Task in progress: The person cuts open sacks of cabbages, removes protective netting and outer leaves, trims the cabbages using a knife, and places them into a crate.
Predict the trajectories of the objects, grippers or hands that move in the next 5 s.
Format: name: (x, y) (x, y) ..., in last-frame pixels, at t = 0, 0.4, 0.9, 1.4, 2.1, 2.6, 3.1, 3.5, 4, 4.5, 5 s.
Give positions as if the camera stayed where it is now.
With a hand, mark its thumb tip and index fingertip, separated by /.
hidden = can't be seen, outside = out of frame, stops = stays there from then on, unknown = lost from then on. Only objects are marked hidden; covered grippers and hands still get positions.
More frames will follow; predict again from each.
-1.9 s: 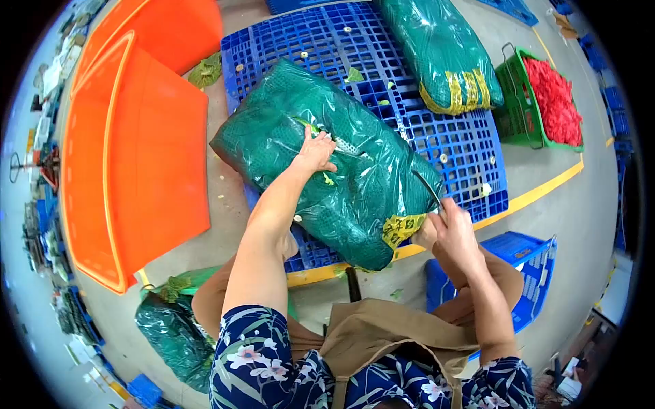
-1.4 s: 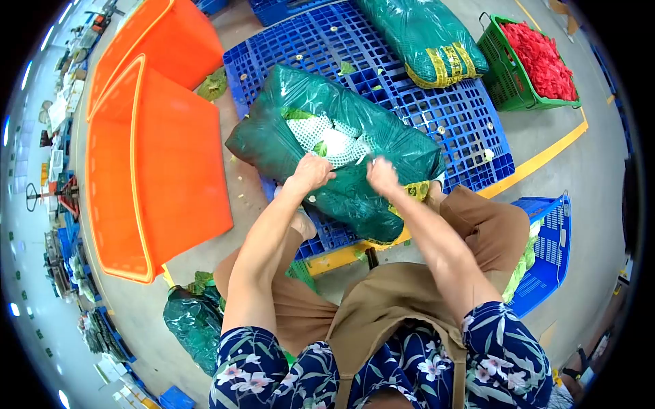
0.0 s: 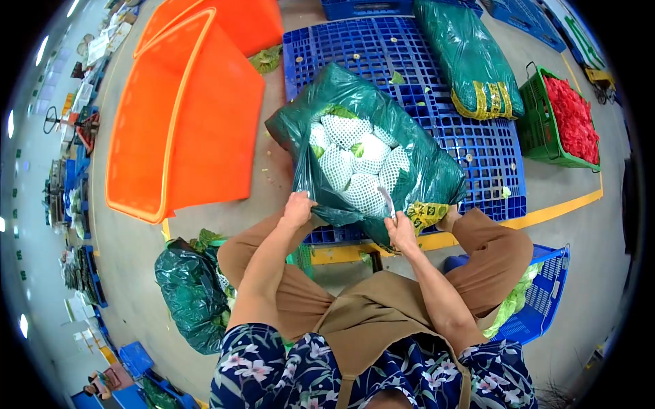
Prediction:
curved knife with wooden handle: (389, 203) (416, 168) (376, 129) (381, 134) (369, 158) (423, 176) (413, 178) (417, 180) (391, 195) (396, 196) (406, 186)
green cabbage: (368, 153) (368, 153) (367, 155) (369, 153) (360, 169) (395, 205) (387, 198) (374, 217) (370, 230) (374, 220) (374, 212)
white foam net sleeve: (372, 155) (372, 155) (369, 158) (372, 156) (358, 165) (388, 198) (389, 212) (393, 202) (370, 229) (385, 230) (388, 230)
left hand: (310, 210)/(315, 207) (364, 229)/(366, 223) (356, 146)/(349, 149) (352, 143)/(346, 149) (337, 174)/(338, 171) (386, 218)/(383, 195) (357, 194)/(361, 191) (418, 211)/(414, 201) (359, 235)/(362, 230) (368, 227)/(367, 207) (377, 232)/(359, 196)
right hand: (387, 219)/(395, 223) (405, 184)/(409, 184) (377, 147)/(381, 144) (378, 144)/(377, 140) (375, 176)/(376, 170) (409, 195)/(413, 187) (405, 193)/(409, 185) (414, 194)/(407, 194) (390, 222)/(391, 210) (380, 210)/(395, 195) (397, 196)/(402, 198)

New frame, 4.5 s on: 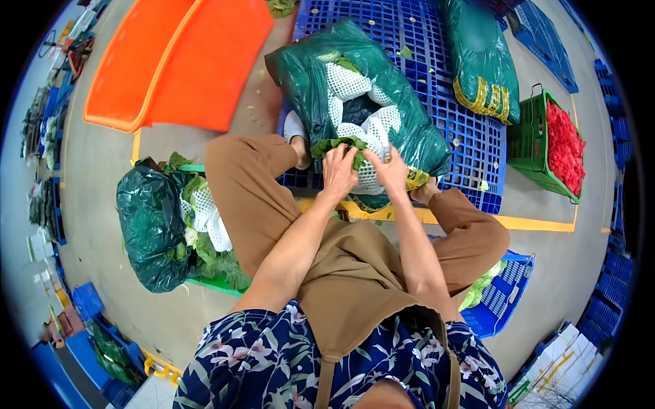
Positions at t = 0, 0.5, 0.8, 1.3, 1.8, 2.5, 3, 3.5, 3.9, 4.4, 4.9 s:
curved knife with wooden handle: (385, 145) (394, 143) (389, 132) (405, 131) (398, 130) (428, 109) hidden hidden hidden hidden (379, 134)
green cabbage: (358, 164) (357, 159) (361, 149) (370, 150) (367, 155) (351, 159) (354, 161) (362, 155) (361, 155) (358, 154) (350, 145)
white foam net sleeve: (369, 174) (368, 181) (375, 171) (384, 167) (386, 166) (394, 152) stops
left hand: (350, 170)/(353, 150) (357, 179)/(346, 141) (367, 173)/(353, 127) (373, 170)/(363, 136) (369, 171)/(353, 140) (349, 161)/(335, 141) (357, 161)/(339, 141) (369, 158)/(350, 137) (365, 157)/(347, 137) (357, 152)/(342, 136) (326, 130)/(342, 137)
right hand: (367, 154)/(383, 145) (383, 150)/(387, 155) (372, 142)/(388, 137) (395, 143)/(401, 137) (396, 147)/(400, 141) (420, 126)/(429, 130) (379, 177)/(381, 173) (385, 167)/(387, 166) (384, 170)/(385, 169) (385, 176)/(384, 172) (365, 156)/(378, 145)

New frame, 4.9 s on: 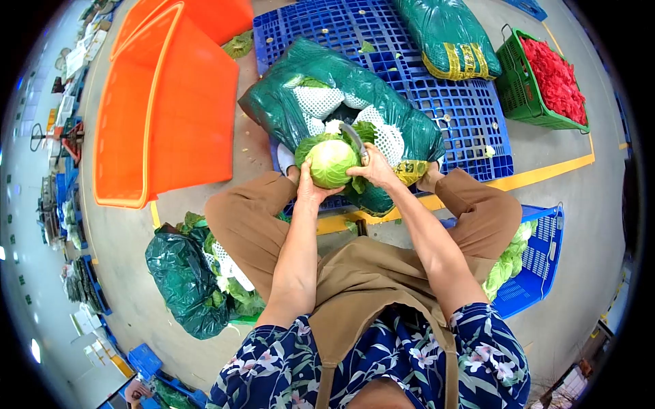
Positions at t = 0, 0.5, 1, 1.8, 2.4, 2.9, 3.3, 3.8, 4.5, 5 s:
curved knife with wooden handle: (357, 143) (383, 115) (392, 132) (505, 184) (488, 318) (539, 267) (540, 223) (537, 220) (532, 216) (543, 211)
green cabbage: (332, 164) (313, 157) (319, 160) (417, 173) (498, 283) stops
left hand: (307, 157)/(327, 157) (295, 169)/(318, 153) (288, 159)/(313, 143) (398, 149)/(423, 147) (541, 267)/(544, 246) (540, 271)/(542, 249) (511, 313)/(511, 304) (494, 348)/(489, 339) (477, 230)/(469, 218) (380, 183)/(390, 145)
right hand: (349, 169)/(360, 154) (365, 140)/(379, 139) (367, 140)/(368, 138) (492, 201)/(477, 183) (501, 310)/(498, 299) (551, 260)/(545, 257) (551, 219)/(544, 215) (556, 232)/(547, 224) (553, 213)/(544, 196) (554, 202)/(543, 201)

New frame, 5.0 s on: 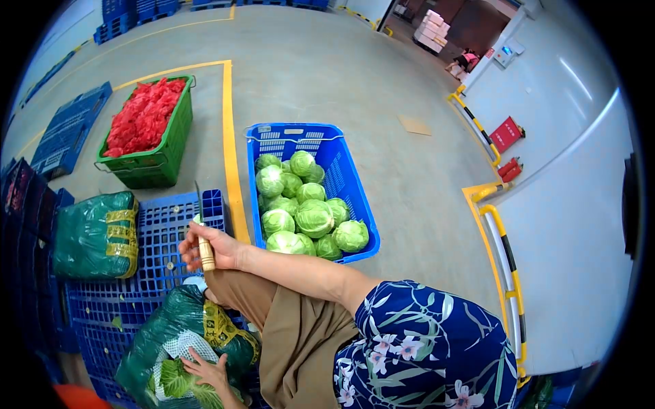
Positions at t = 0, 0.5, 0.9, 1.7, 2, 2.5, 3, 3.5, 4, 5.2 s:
curved knife with wooden handle: (203, 235) (195, 237) (176, 266) (164, 365) (170, 369) (162, 382) (192, 365) (187, 395) (179, 361) hidden
white foam net sleeve: (190, 353) (193, 366) (198, 353) (214, 365) (214, 365) (214, 365) hidden hidden hidden hidden
green cabbage with blemishes: hidden hidden hidden (155, 386) (155, 386) (141, 400) (194, 404) (194, 407) (187, 402) (176, 389)
white foam net sleeve: hidden hidden hidden (157, 384) (156, 383) (140, 390) (184, 393) (173, 394) (178, 375) (156, 380)
left hand: (222, 357)/(188, 349) (195, 375)/(190, 375) (205, 376)/(206, 379) (152, 386)/(154, 390) (151, 385)/(156, 391) (151, 407)/(149, 405) (197, 390)/(181, 403) (203, 385)/(182, 397) (201, 388)/(187, 406) (191, 370)/(172, 385)
right hand: (193, 219)/(192, 239) (185, 222)/(183, 241) (159, 251)/(161, 265) (169, 376)/(169, 373) (170, 375)/(163, 371) (156, 383)/(142, 376) (201, 375)/(197, 372) (192, 394)/(174, 388) (181, 361)/(179, 355) (189, 359)/(187, 356)

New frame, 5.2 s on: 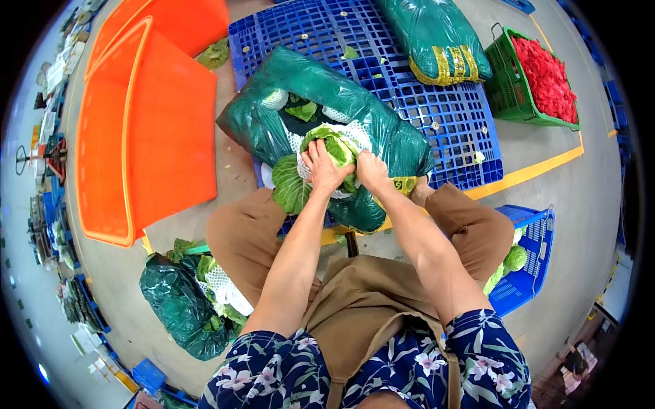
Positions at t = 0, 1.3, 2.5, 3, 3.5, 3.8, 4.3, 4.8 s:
curved knife with wooden handle: hidden hidden (346, 119) (361, 147) hidden hidden hidden hidden
green cabbage with blemishes: (330, 155) (314, 169) (321, 154) (332, 160) (368, 162) (375, 164) (381, 177) (402, 197)
white foam net sleeve: (350, 138) (350, 138) (350, 138) (350, 138) (350, 138) (312, 160) (317, 208) (317, 208)
left hand: (351, 170)/(319, 140) (321, 174)/(293, 153) (300, 140)/(300, 140) (317, 147)/(316, 139) (320, 147)/(324, 139) (309, 148)/(296, 137) (361, 199)/(359, 192) (384, 218)/(377, 209)
right hand: (363, 166)/(365, 163) (358, 158)/(358, 154) (340, 141)/(344, 129) (350, 148)/(350, 141) (388, 163)/(371, 156) (394, 164)/(379, 155) (409, 172)/(387, 154) (424, 189)/(406, 168)

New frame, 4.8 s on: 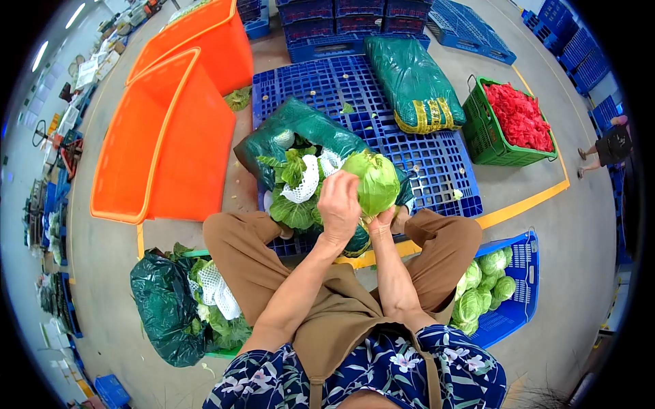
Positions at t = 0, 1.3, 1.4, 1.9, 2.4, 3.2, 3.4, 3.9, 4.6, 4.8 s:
curved knife with wooden handle: hidden hidden hidden hidden hidden (374, 193) (374, 192) (354, 177) (340, 199) (339, 200)
green cabbage with blemishes: (370, 183) (387, 187) (388, 191) (365, 206) (357, 211) (344, 227) (341, 224) (314, 211) (327, 224) (325, 224)
left hand: (352, 179)/(347, 173) (334, 184)/(327, 184) (318, 166)/(312, 166) (313, 154)/(309, 156) (334, 190)/(329, 200) (316, 148)/(315, 154) (312, 181)/(312, 189) (289, 197)/(315, 190) (300, 199)/(325, 199) (304, 199)/(329, 200)
right hand: (392, 189)/(378, 174) (404, 194)/(388, 181) (405, 194)/(390, 180) (390, 199)/(373, 188) unknown

